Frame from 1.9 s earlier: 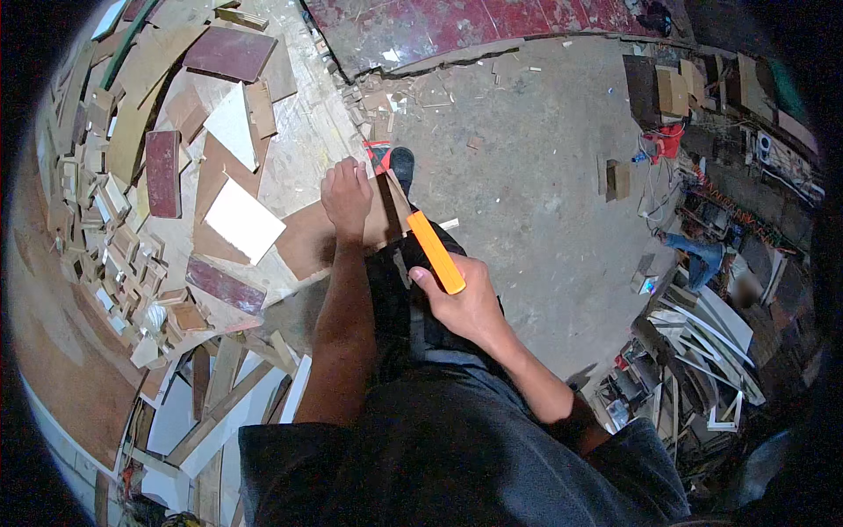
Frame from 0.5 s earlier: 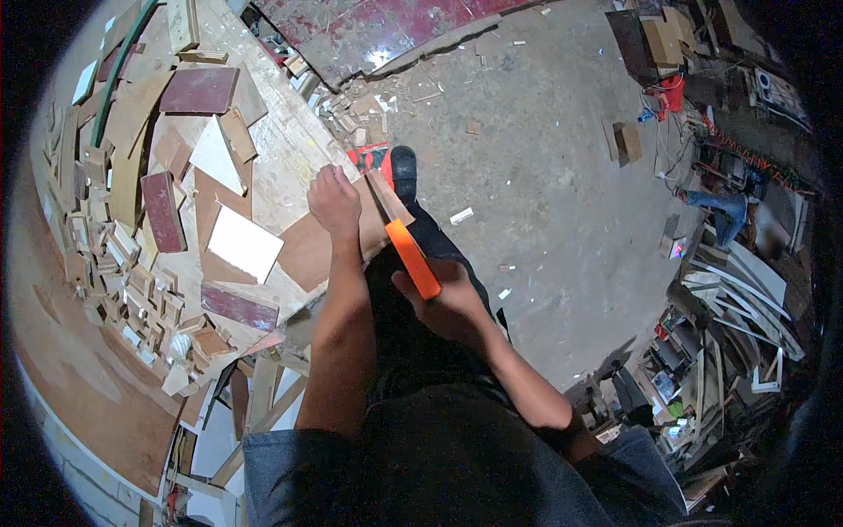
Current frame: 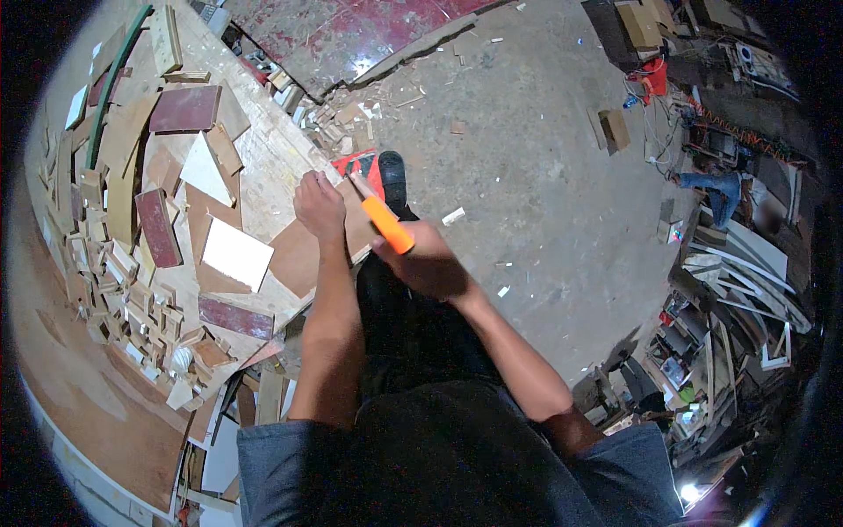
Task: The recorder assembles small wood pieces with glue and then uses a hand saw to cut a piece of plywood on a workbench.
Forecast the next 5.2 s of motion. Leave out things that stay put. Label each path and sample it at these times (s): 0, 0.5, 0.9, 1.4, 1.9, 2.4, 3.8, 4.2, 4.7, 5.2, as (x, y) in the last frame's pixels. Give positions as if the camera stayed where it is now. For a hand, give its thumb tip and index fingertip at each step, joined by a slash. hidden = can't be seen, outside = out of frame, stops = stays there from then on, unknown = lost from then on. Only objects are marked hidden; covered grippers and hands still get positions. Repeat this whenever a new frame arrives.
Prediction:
hand saw with orange handle: (371, 204) (372, 197) (369, 199) (367, 194) (370, 192) (372, 198) (385, 215) (376, 211) (404, 234) (391, 225)
right hand: (380, 245)/(381, 240) (384, 227)/(397, 241) (374, 233)/(387, 244) (377, 227)/(394, 244) (369, 227)/(385, 240) (377, 235)/(391, 245) (394, 245)/(411, 261) (377, 242)/(395, 255) (417, 261)/(434, 280) (397, 256)/(421, 273)

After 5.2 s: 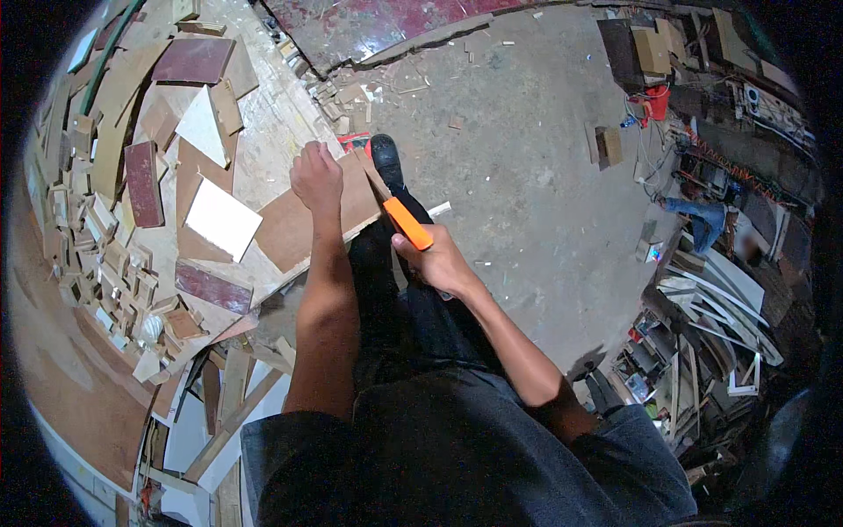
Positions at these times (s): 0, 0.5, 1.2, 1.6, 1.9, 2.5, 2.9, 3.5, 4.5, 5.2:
hand saw with orange handle: (391, 204) (395, 200) (418, 231) (402, 213) (392, 194) (392, 119) (414, 167) (394, 181) (395, 211) (446, 179)
narrow plywood strip: hidden hidden hidden hidden hidden hidden (377, 175) (375, 177) (406, 186) (432, 185)
right hand: (394, 236)/(415, 257) (396, 228)/(409, 246) (435, 268)/(443, 280) (408, 251)/(420, 260) (402, 236)/(415, 248) (412, 170)/(422, 187) (397, 191)/(401, 192) (384, 199)/(390, 207) (403, 203)/(398, 203) (436, 229)/(449, 233)

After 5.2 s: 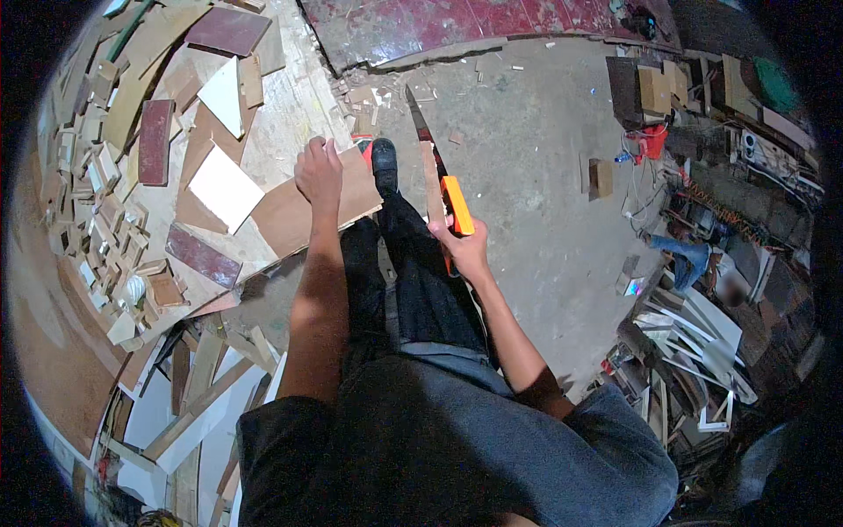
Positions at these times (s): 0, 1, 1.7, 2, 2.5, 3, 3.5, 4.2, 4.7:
hand saw with orange handle: (447, 180) (441, 157) (400, 217) (397, 231) (398, 244) (410, 255) (413, 215) (387, 158) (382, 150)
narrow plywood strip: (433, 184) (373, 217) (357, 260) (365, 262) (230, 238) (211, 203) (211, 263) (247, 345) (253, 376)
left hand: (331, 141)/(322, 141) (362, 208)/(356, 201) (353, 257)/(346, 246) (365, 271)/(358, 255) (230, 241)/(230, 235) (207, 206)/(209, 210) (203, 271)/(205, 264) (232, 356)/(225, 330) (238, 387)/(231, 356)
right hand: (431, 225)/(443, 231) (442, 225)/(447, 218) (404, 274)/(406, 262) (403, 286)/(411, 280) (406, 275)/(404, 271) (416, 274)/(412, 269) (407, 228)/(414, 225) (375, 171)/(382, 171) (371, 161)/(384, 159)

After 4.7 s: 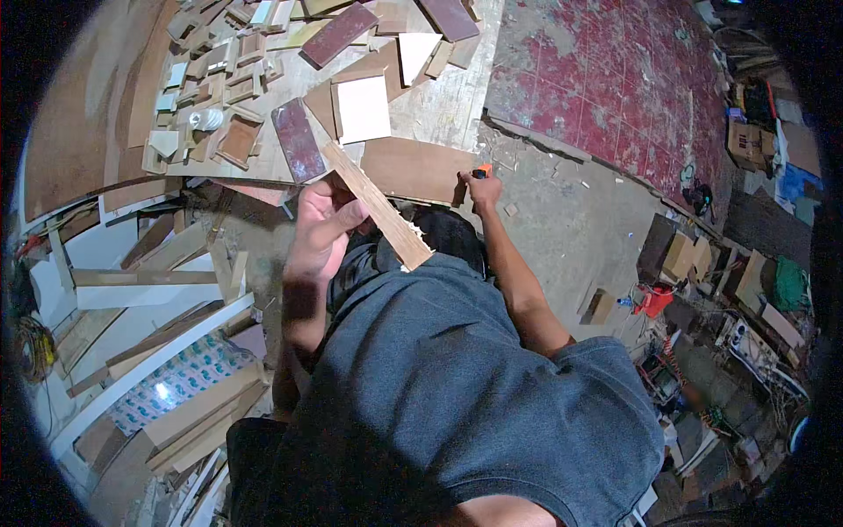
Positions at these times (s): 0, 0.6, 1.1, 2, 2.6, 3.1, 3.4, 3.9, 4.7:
hand saw with orange handle: (479, 173) (480, 172) (531, 174) (513, 131) (506, 164) (508, 179) (509, 183) (520, 201) (476, 215)
brown rectangular plywood board: (415, 170) (420, 172) (465, 157) (428, 40) stops
narrow plywood strip: (378, 207) (395, 205) (359, 191) (391, 166) (470, 173) (489, 182) (488, 184) (460, 163) (464, 167)
left hand: (364, 202)/(366, 183) (382, 205)/(384, 186) (342, 185)/(347, 167) (384, 161)/(378, 143) (478, 168)/(467, 161) (478, 163)/(475, 163) (480, 157)/(478, 152) (451, 155)/(448, 147) (461, 163)/(459, 159)
right hand: (467, 175)/(475, 180) (470, 173)/(473, 182) (517, 174)/(520, 181) (506, 132)/(500, 138) (487, 191)/(491, 183) (503, 198)/(502, 203) (504, 201)/(499, 210) (501, 230)/(508, 232) (458, 249)/(465, 255)

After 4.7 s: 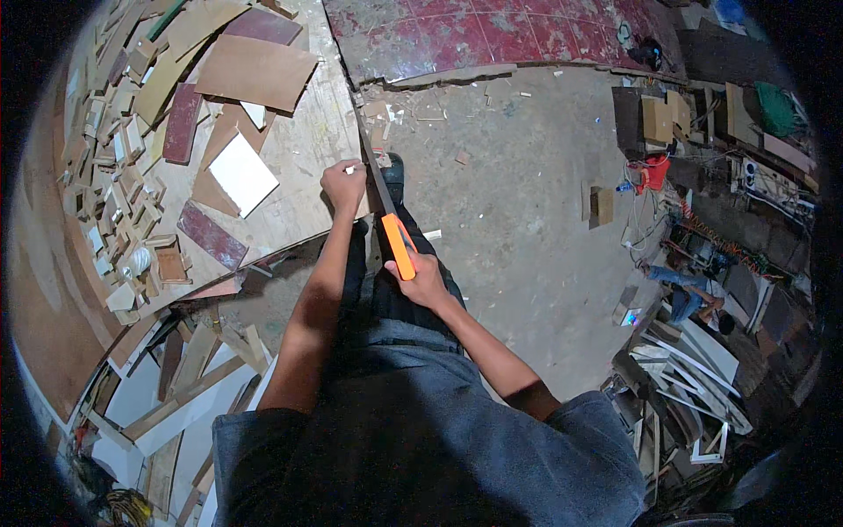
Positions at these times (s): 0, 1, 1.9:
hand saw with orange handle: (390, 219) (385, 195) (384, 192)
narrow plywood strip: (365, 166) (366, 175) (368, 190)
left hand: (358, 166)/(355, 161) (368, 173)/(364, 169) (365, 189)/(365, 197)
right hand: (389, 265)/(401, 264) (383, 232)/(391, 233) (386, 229)/(389, 218)

